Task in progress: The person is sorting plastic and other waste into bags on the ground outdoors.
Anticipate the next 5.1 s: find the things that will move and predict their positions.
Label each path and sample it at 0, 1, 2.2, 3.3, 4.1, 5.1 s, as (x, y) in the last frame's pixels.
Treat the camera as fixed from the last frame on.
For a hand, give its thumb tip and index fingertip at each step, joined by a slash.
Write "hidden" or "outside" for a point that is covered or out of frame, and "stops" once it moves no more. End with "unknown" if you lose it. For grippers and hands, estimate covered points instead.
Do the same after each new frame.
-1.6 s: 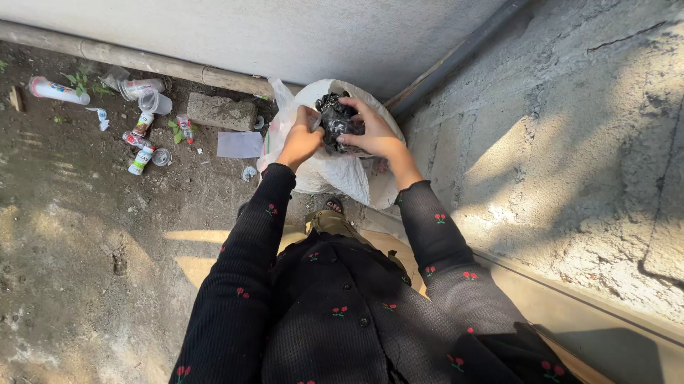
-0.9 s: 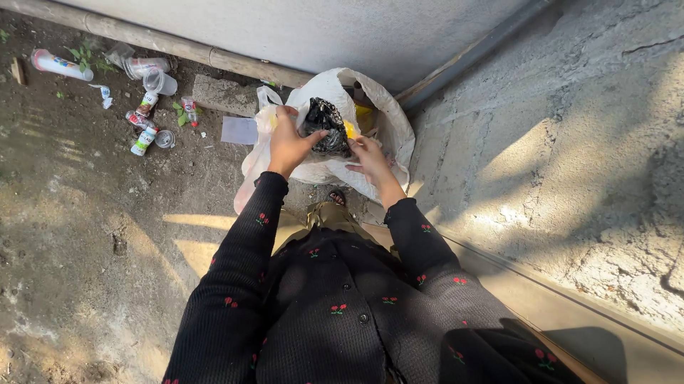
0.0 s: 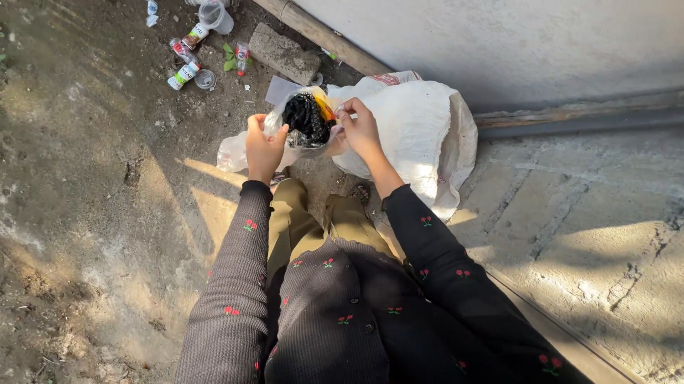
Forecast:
white woven sack: (411, 139) (411, 139) (389, 136) (412, 123) (425, 119) (395, 115)
clear bag of black and yellow wrappers: (307, 119) (273, 38) stops
translucent white plastic bag: (235, 153) (234, 135) (353, 119) (336, 148) (361, 125) (316, 151)
large crumpled black plastic wrap: hidden hidden (369, 135) (444, 167) (423, 141) (489, 148)
left hand: (286, 128)/(266, 117) (282, 131)/(271, 121) (353, 141)/(356, 124) (390, 149)/(373, 131) (374, 150)/(382, 115) (355, 152)/(362, 116)
right hand: (341, 111)/(341, 111) (392, 135)/(408, 133) (382, 152)/(382, 148) (471, 189)/(479, 179) (404, 153)/(412, 134) (485, 176)/(505, 159)

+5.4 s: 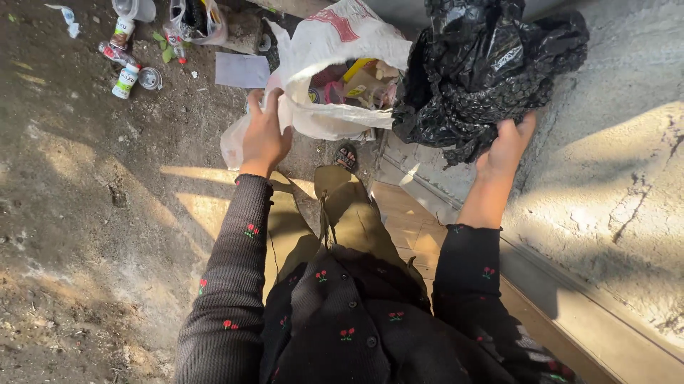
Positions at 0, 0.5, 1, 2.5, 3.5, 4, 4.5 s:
white woven sack: (342, 69) (354, 83) (366, 95) (371, 76) (368, 72) (363, 76) (366, 83)
translucent white plastic bag: (240, 139) (200, 140) (24, 138) (265, 137) (280, 84) (276, 84) (277, 95)
large crumpled black plastic wrap: (481, 77) (414, 44) (204, 51) (301, 125) (303, 76) (298, 74) (309, 91)
left hand: (288, 130)/(278, 90) (164, 130)/(143, 93) (66, 122)/outside (326, 128)/(289, 109) (339, 117)/(322, 90) (335, 116)/(320, 88) (309, 116)/(282, 98)
right hand: (499, 111)/(513, 91) (402, 75)/(405, 47) (263, 69)/(251, 46) (340, 152)/(341, 143) (392, 120)/(412, 97) (388, 135)/(403, 114) (403, 130)/(415, 113)

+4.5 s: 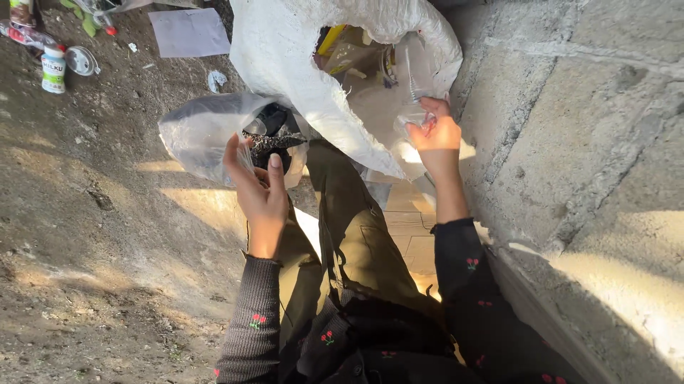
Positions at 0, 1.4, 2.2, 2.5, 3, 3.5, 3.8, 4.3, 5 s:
translucent white plastic bag: (224, 137) (243, 175) (273, 138) (264, 151) (221, 188) (155, 234) (108, 244) (77, 231) (32, 262)
large crumpled black plastic wrap: (267, 133) (285, 189) (300, 150) (288, 168) hidden hidden hidden hidden hidden
clear cup with pink rim: (419, 112) (236, 206) (262, 158) (246, 172) hidden hidden hidden hidden hidden
clear cup with torn white printed seal: hidden hidden (391, 58) (403, 71) (311, 120) (280, 124) (265, 120) (233, 120) (218, 147)
small brown bottle with yellow cap: hidden hidden hidden (404, 67) (299, 105) (282, 112) (270, 123) (241, 133) (274, 39)
crumpled white tissue: hidden hidden hidden (408, 87) (324, 184) (291, 243) hidden hidden hidden
left hand: (277, 157)/(234, 135) (235, 220)/(200, 187) (273, 164)/(218, 165) (237, 182)/(201, 179) (329, 200)/(271, 172) (268, 238)/(205, 228) (238, 242)/(161, 235) (189, 236)/(116, 232) (149, 260)/(61, 269)
right hand: (407, 126)/(423, 101) (279, 206)/(257, 166) (381, 91)/(379, 77) (393, 114)/(391, 102) (342, 252)/(342, 241) (287, 269)/(277, 270) (220, 296)/(216, 282) (169, 310)/(129, 305) (210, 111)/(226, 98)

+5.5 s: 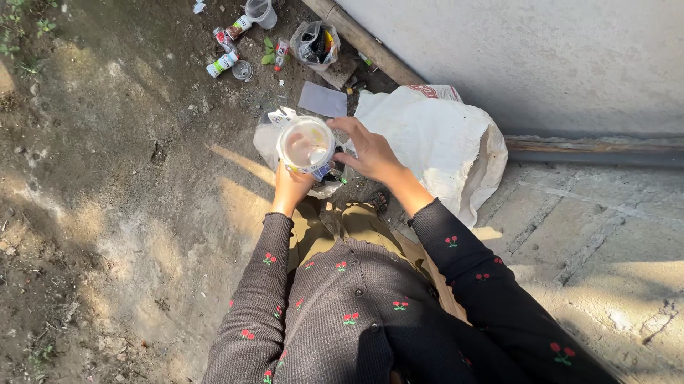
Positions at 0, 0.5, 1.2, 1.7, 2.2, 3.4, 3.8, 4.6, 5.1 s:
translucent white plastic bag: (278, 147) (271, 164) (248, 160) (269, 145) (389, 147) (375, 123) (377, 125) (341, 113) (370, 132)
large crumpled black plastic wrap: (326, 173) (294, 170) (274, 169) (313, 162) (405, 152) (386, 125) (390, 125) (354, 113) (385, 132)
clear cup with pink rim: hidden hidden hidden hidden (376, 147) (365, 125) (372, 123) (332, 112) (365, 131)
clear cup with torn white printed seal: (306, 145) (288, 8) (266, 25) stops
crumpled white tissue: hidden (338, 37) (330, 54) (320, 148) (348, 160) (289, 218) stops
light blue wrapper: hidden hidden hidden hidden hidden hidden (467, 176) (289, 148) (289, 148)
small white paper scrap: hidden hidden hidden hidden hidden hidden (430, 202) (291, 175) (291, 175)
left hand: (328, 164)/(306, 137) (282, 164)/(249, 146) (257, 162)/(229, 150) (292, 146)/(284, 130) (346, 138)/(333, 121) (345, 134)/(324, 121) (353, 127)/(329, 113) (313, 122)/(287, 112) (349, 138)/(322, 130)
right hand: (335, 155)/(330, 126) outside (310, 34)/(317, 10) (321, 145)/(326, 142) (390, 162)/(395, 163) (445, 166)/(451, 166) (460, 197)/(470, 192) (432, 164)/(434, 165) (472, 196)/(478, 196)

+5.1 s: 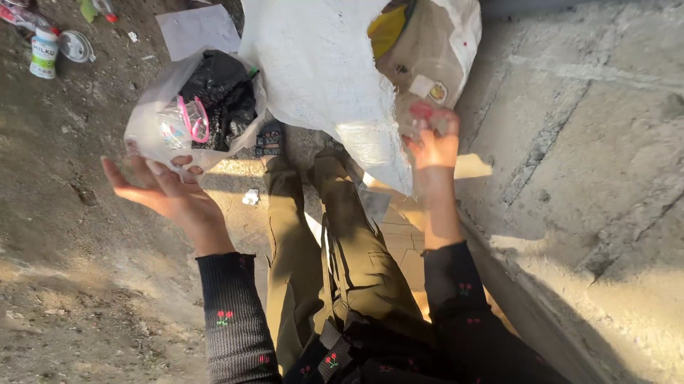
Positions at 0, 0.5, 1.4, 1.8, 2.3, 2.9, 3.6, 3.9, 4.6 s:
white woven sack: (353, 75) (353, 75) (363, 77) (359, 81) (338, 61) (324, 193) outside stops
translucent white plastic bag: (195, 115) (185, 158) (180, 176) (198, 156) (188, 132) (137, 229) (100, 351) (110, 331) (112, 377)
large crumpled black plastic wrap: (222, 98) (206, 143) hidden hidden hidden hidden hidden hidden hidden
clear cup with pink rim: (184, 121) (169, 166) hidden hidden hidden hidden hidden hidden hidden
clear cup with red and yellow logo: (426, 98) (347, 141) (247, 213) (249, 185) (236, 175) (268, 252) (276, 335) (269, 318) (274, 352)
clear cup with purple rim: hidden hidden hidden hidden hidden (362, 220) (287, 360) (270, 323) (265, 351)
purple and yellow cup seal: hidden hidden hidden hidden hidden (436, 198) (289, 351) (266, 314) (261, 341)
left hand: (144, 165)/(106, 163) (138, 182)/(97, 171) (275, 255)/(242, 177) (270, 219)/(242, 155) (264, 211)/(228, 146) (299, 276)/(230, 219) (305, 328)/(217, 321) (315, 313)/(223, 300) (318, 356)/(219, 322)
right hand: (423, 121)/(435, 112) (346, 199)/(390, 130) (261, 193)/(253, 160) (311, 118)/(297, 108) (302, 85)/(305, 85) (465, 211)/(455, 192) outside outside/(264, 350) outside/(319, 361)

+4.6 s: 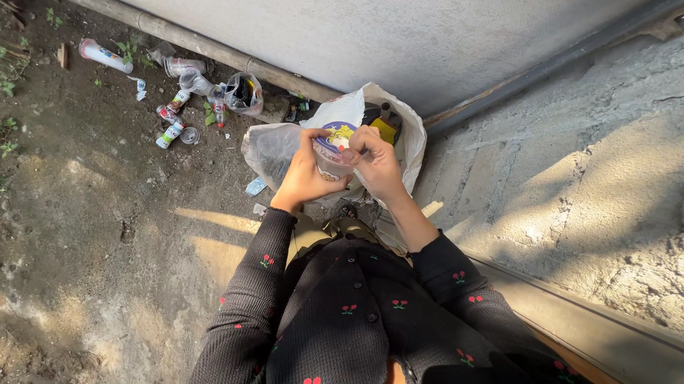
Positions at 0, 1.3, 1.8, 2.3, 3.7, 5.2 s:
translucent white plastic bag: (273, 151) (277, 147) (285, 150) (304, 203) outside hidden
large crumpled black plastic wrap: hidden hidden hidden (317, 210) outside hidden
clear cup with torn white printed seal: (203, 86) (203, 86) (203, 86) (203, 86) (203, 86) (223, 79)
clear cup with red and yellow logo: (332, 165) (329, 163) (341, 173) (308, 174) outside (60, 77)
clear cup with purple rim: (336, 147) (333, 150) (345, 170) (310, 169) outside (59, 77)
purple and yellow cup seal: (338, 137) (337, 135) (317, 121) hidden hidden hidden
left hand: (348, 179)/(323, 132) (349, 172)/(314, 120) (347, 190)/(341, 155) (318, 190)/(308, 155) (33, 102)/outside (85, 82)/(37, 76)
right hand: (342, 155)/(354, 159) (350, 149)/(358, 143) (322, 117)/(319, 108) (266, 42)/(272, 39) (129, 62)/(129, 55) (216, 68)/(213, 63)

